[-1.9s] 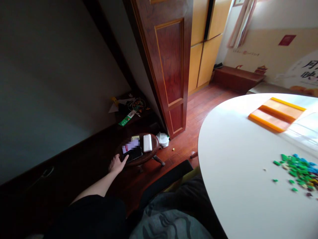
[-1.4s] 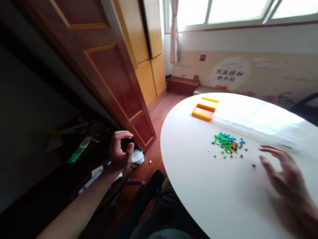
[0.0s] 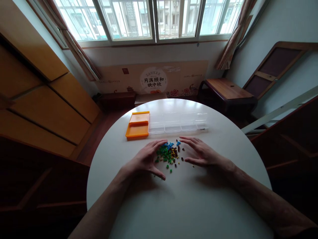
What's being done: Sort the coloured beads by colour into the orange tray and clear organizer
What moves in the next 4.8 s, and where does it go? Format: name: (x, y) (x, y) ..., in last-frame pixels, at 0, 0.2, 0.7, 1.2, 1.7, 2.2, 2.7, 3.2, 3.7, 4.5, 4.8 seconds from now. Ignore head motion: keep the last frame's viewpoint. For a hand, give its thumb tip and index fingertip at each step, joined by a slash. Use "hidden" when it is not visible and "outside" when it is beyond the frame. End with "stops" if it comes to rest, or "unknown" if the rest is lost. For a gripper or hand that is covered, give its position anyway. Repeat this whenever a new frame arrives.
left hand: (164, 182)/(169, 142) (159, 187)/(170, 143) (168, 173)/(172, 145) (174, 165)/(174, 147) (166, 158)/(168, 148) (166, 153)/(167, 151) (165, 150)/(165, 150) (164, 146)/(165, 146) (164, 148)/(166, 146) (166, 148)/(167, 146) (172, 150)/(169, 147)
right hand: (186, 161)/(180, 141) (189, 176)/(178, 144) (185, 169)/(176, 145) (179, 158)/(175, 144) (180, 153)/(177, 149) (181, 150)/(178, 149) (182, 148)/(180, 149) (183, 149)/(179, 147) (181, 149)/(179, 148) (182, 145)/(180, 146) (180, 147)/(178, 147)

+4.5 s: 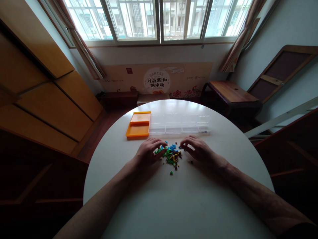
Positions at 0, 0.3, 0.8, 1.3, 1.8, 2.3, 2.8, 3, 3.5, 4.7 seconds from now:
long green bead: hidden hidden hidden hidden hidden hidden (169, 143) (146, 128) hidden (149, 137)
left hand: (166, 150)/(167, 148) (172, 153)/(170, 148) (166, 154)/(167, 149) (158, 154)/(158, 153) (158, 151)/(162, 151) (174, 155)/(175, 153) (166, 145)/(165, 144) (145, 130)/(145, 131) (145, 136)/(146, 134) (147, 137)/(149, 135)
right hand: (182, 148)/(181, 148) (180, 150)/(178, 149) (180, 151)/(178, 150) (182, 150)/(179, 149) (182, 150)/(178, 149) (178, 155)/(176, 152) (179, 153)/(179, 151) (180, 152)/(179, 151) (182, 150)/(181, 151) (197, 134)/(195, 127)

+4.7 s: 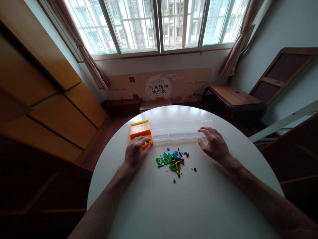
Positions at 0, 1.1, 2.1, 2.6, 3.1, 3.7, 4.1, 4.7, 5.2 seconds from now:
orange tray with open lid: (141, 133) (140, 136) (142, 139) stops
small clear lidded box: (206, 131) (208, 133) (211, 138) stops
left hand: (150, 144)/(151, 141) (153, 146)/(154, 145) (169, 160)/(170, 160) (150, 143)/(150, 142) (158, 159)/(162, 155) (160, 161)/(159, 162) (160, 161)/(159, 162) (158, 160)/(159, 157) (154, 156)/(156, 154)
right hand: (200, 140)/(197, 132) (205, 141)/(202, 134) (184, 164)/(179, 158) (185, 160)/(181, 157) stops

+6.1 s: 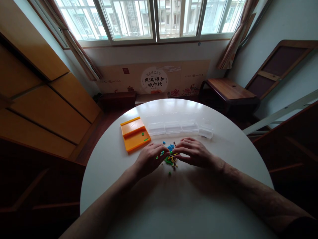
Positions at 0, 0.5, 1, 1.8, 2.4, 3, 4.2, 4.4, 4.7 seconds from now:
long green bead: (169, 153) (171, 153) (149, 136) (144, 138) stops
small green bead: hidden hidden (149, 154) (149, 153) (143, 138) (140, 141) stops
left hand: (169, 154)/(167, 155) (172, 156)/(171, 155) (147, 139)/(147, 139) (150, 153)/(149, 155) (144, 140)/(144, 140) (157, 159)/(154, 159) (171, 158)/(172, 155) (167, 153)/(168, 151) (141, 136)/(140, 136)

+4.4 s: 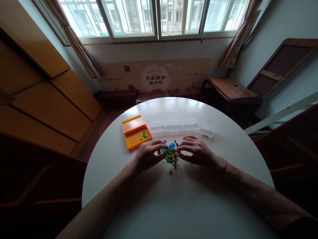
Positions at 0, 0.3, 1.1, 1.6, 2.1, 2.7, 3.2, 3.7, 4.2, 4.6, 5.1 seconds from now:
left hand: (168, 152)/(169, 150) (142, 134)/(141, 134) (157, 149)/(158, 147) (158, 147)/(159, 149) (173, 154)/(172, 153) (174, 155)/(174, 154) (174, 156)/(175, 155) (143, 134)/(143, 134) (157, 154)/(157, 153) (159, 158)/(160, 156) (159, 155)/(160, 155)

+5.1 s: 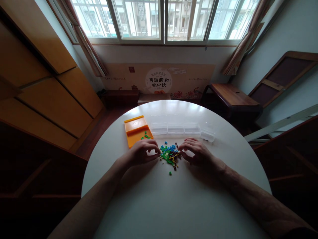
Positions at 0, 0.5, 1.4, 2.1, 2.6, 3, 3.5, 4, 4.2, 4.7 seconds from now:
left hand: (160, 155)/(161, 156) (156, 145)/(156, 146) (158, 155)/(158, 153) (159, 153)/(159, 154) (162, 151)/(162, 152) (163, 150)/(163, 151) (172, 154)/(170, 155) (175, 156)/(173, 156) stops
right hand: (181, 153)/(179, 152) (180, 154)/(178, 153) (181, 153)/(179, 153) (181, 153)/(179, 152) (181, 154)/(178, 152) (180, 154)/(178, 153) (177, 158)/(174, 155) stops

